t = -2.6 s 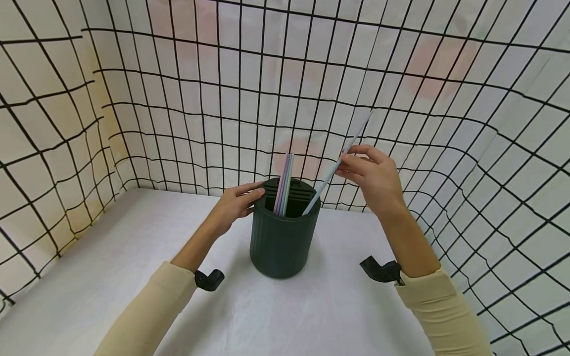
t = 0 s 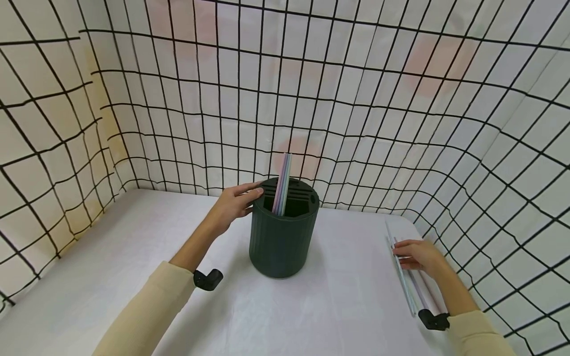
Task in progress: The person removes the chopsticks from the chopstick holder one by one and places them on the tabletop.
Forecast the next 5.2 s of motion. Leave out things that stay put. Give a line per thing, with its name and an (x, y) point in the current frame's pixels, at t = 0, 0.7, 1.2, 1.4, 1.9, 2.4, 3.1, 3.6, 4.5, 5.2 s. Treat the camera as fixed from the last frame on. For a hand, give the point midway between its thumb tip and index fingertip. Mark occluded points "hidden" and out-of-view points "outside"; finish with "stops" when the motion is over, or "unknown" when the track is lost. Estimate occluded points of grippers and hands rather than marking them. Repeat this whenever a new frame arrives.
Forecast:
light blue straw-like chopstick: (400, 266) (400, 273) (398, 273) stops
right hand: (396, 249) (397, 258) (396, 257) (396, 257) (397, 257) (390, 227) (322, 183) (292, 188) (288, 191) (299, 168)

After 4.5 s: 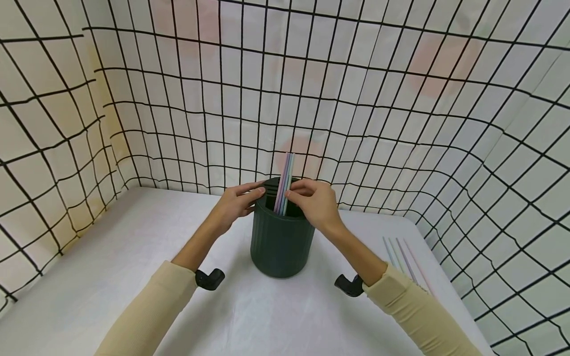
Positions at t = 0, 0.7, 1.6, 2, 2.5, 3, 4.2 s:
pale green straw-like chopstick: (289, 185) (294, 179) (342, 152) (366, 165) (392, 196) (397, 228) (393, 270)
right hand: (290, 191) (302, 168) (354, 129) (373, 146) (396, 176) (400, 208) (387, 251)

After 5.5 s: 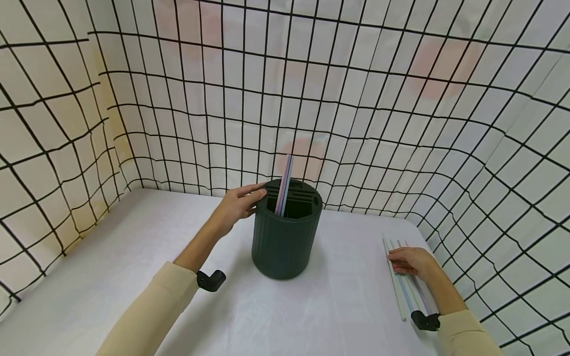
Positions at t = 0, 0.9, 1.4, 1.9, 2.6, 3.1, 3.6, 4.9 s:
light blue straw-like chopstick: (288, 186) (288, 186) (288, 186) (288, 186) (288, 186) (288, 186) (293, 180) (382, 170)
right hand: (390, 257) (390, 241) (361, 201) (318, 181) (291, 189) (290, 190) (297, 176) (388, 149)

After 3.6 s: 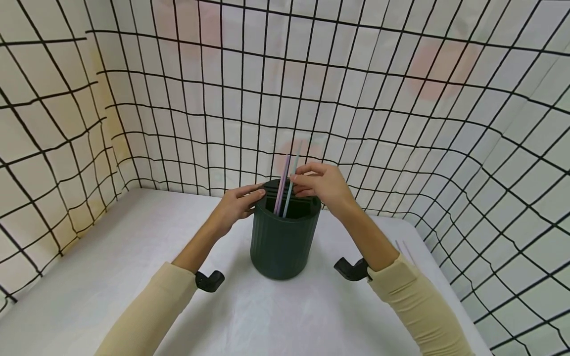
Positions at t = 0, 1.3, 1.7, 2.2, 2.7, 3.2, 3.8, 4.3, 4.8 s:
light blue straw-like chopstick: (292, 180) (381, 170) (397, 204) (393, 253) (385, 268) (385, 273) stops
right hand: (296, 176) (387, 150) (400, 184) (391, 225) (381, 246) (380, 252) (380, 255) (383, 249) (357, 204)

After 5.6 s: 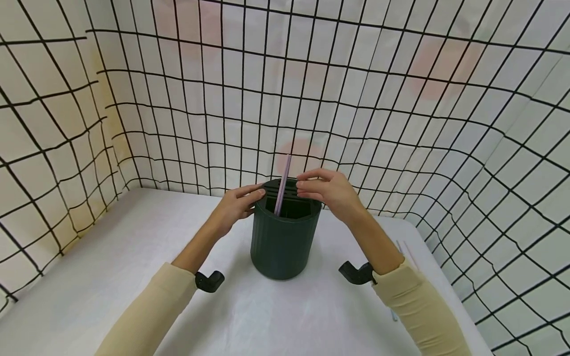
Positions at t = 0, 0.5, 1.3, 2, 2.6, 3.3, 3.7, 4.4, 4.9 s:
lavender straw-like chopstick: (284, 185) (284, 185) (289, 179) (329, 155) (379, 175) (391, 222) (390, 247) (383, 273) (381, 276)
right hand: (301, 182) (286, 189) (293, 180) (337, 140) (386, 156) (400, 201) (395, 224) (379, 251) (377, 255)

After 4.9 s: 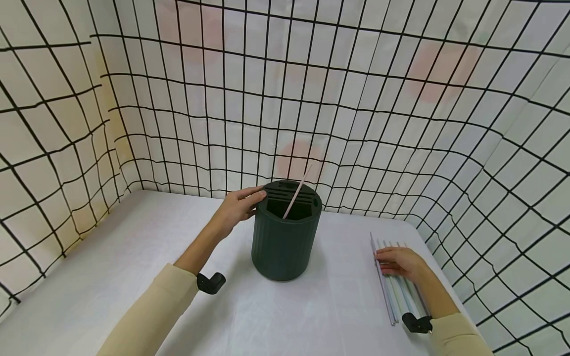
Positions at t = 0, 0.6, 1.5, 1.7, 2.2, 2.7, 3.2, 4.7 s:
pink straw-like chopstick: (298, 190) (298, 190) (298, 190) (298, 190) (298, 190) (298, 190) (299, 190) (373, 179)
right hand: (377, 256) (377, 257) (354, 212) (338, 195) (307, 187) (301, 195) (301, 192) (381, 152)

